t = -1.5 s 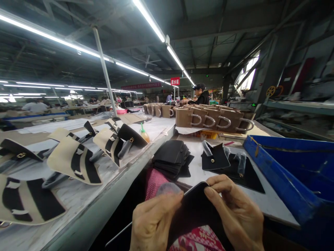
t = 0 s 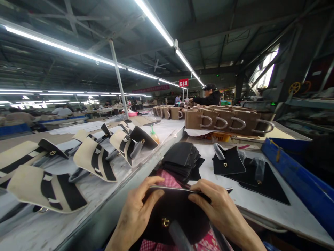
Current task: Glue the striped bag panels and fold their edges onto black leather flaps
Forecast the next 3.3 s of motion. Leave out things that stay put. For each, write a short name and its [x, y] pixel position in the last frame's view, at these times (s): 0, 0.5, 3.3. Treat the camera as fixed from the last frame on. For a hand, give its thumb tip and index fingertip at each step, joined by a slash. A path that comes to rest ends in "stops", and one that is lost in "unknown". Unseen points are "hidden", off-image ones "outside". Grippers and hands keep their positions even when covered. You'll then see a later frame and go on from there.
black-lined bag panel with handle: [175, 215] [169, 217] [223, 161]
left hand: [160, 188]/[163, 182] [151, 185]/[152, 188] [140, 164]/[144, 159]
right hand: [190, 192]/[191, 197] [176, 188]/[183, 199] [213, 161]/[215, 157]

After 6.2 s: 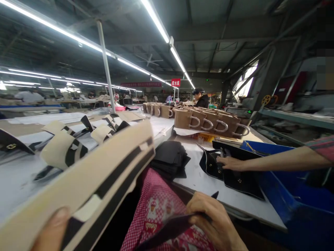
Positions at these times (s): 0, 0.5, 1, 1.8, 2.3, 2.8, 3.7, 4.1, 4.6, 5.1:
beige striped bag panel: hidden [159, 193] [151, 202] [156, 205] hidden hidden [165, 203] [171, 208] [162, 209] [196, 196]
black leather flap: [170, 229] [165, 227] [163, 233] [167, 235] [163, 237] [164, 238] [171, 235] [177, 238] [177, 236] [171, 234]
right hand: [187, 215]/[188, 217] [178, 208]/[167, 203] [170, 203]/[158, 200] [171, 208]/[158, 202] [168, 213]/[155, 205] [166, 210]/[154, 204] [181, 199]/[182, 195] [184, 200]/[183, 197] [182, 197]/[177, 201] [181, 208]/[174, 201]

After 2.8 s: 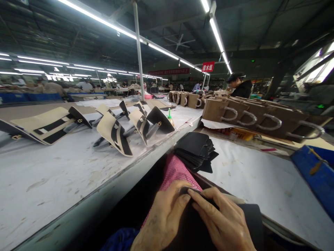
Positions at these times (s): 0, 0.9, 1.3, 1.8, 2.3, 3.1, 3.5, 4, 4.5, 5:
beige striped bag panel: hidden [198, 193] [204, 201] [195, 198] [235, 198] [230, 184] [229, 182] [238, 182] [238, 184] [241, 193]
black leather flap: [198, 227] [206, 227] [213, 232] [211, 230] [202, 225] [220, 217] [217, 213] [229, 215] [234, 216] [244, 225]
left hand: [186, 192]/[193, 188] [181, 198]/[184, 194] [188, 209]/[196, 201] [184, 201]/[193, 194] [181, 192]/[187, 185] [188, 200]/[205, 196] [188, 195]/[202, 190] [207, 194]/[218, 194] [216, 196]/[220, 199] [220, 209]/[226, 217]
right hand: [200, 201]/[189, 191] [217, 195]/[219, 191] [219, 197]/[218, 194] [216, 194]/[209, 195] [218, 205]/[209, 195] [252, 191]/[245, 190] [251, 188]/[248, 187] [255, 189]/[252, 188] [250, 189]/[249, 193] [265, 195]/[271, 207]

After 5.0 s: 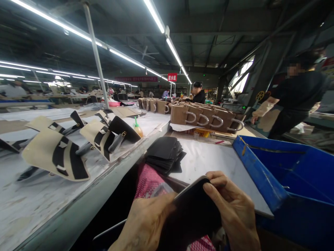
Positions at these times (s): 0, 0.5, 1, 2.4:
black leather flap: [192, 215] [191, 215] [192, 216] [140, 202]
left hand: [175, 207]/[182, 213] [174, 205]/[180, 203] [173, 201]/[173, 216] [85, 178]/[132, 167]
right hand: [204, 182]/[208, 191] [203, 183]/[207, 191] [201, 180]/[207, 188] [164, 178]/[172, 183]

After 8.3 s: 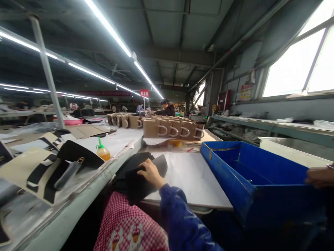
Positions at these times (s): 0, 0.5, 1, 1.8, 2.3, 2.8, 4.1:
black leather flap: hidden [155, 183] [157, 235] outside outside outside outside
beige striped bag panel: hidden hidden hidden [94, 229] [87, 240] [85, 245] hidden

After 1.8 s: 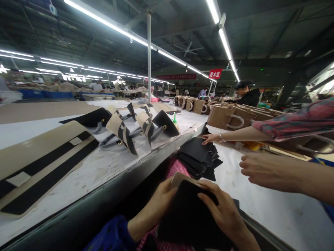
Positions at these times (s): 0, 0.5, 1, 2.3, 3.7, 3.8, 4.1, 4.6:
black leather flap: [190, 218] [193, 224] [193, 226] [192, 231] [202, 223] [202, 225] [208, 230] [202, 230]
beige striped bag panel: [182, 180] [187, 186] [186, 189] hidden [216, 188] [216, 190] [202, 198] hidden
left hand: [187, 184]/[189, 182] [191, 198]/[197, 184] [194, 201]/[201, 184] [185, 205]/[190, 195] [176, 206]/[186, 194] [178, 209]/[189, 197] [185, 215]/[199, 201] [183, 196]/[190, 181]
right hand: [202, 191]/[197, 186] [205, 203]/[199, 191] [206, 203]/[197, 190] [198, 209]/[186, 194] [209, 194]/[208, 200] [209, 194]/[208, 197] [208, 194]/[204, 189] [199, 190]/[193, 194]

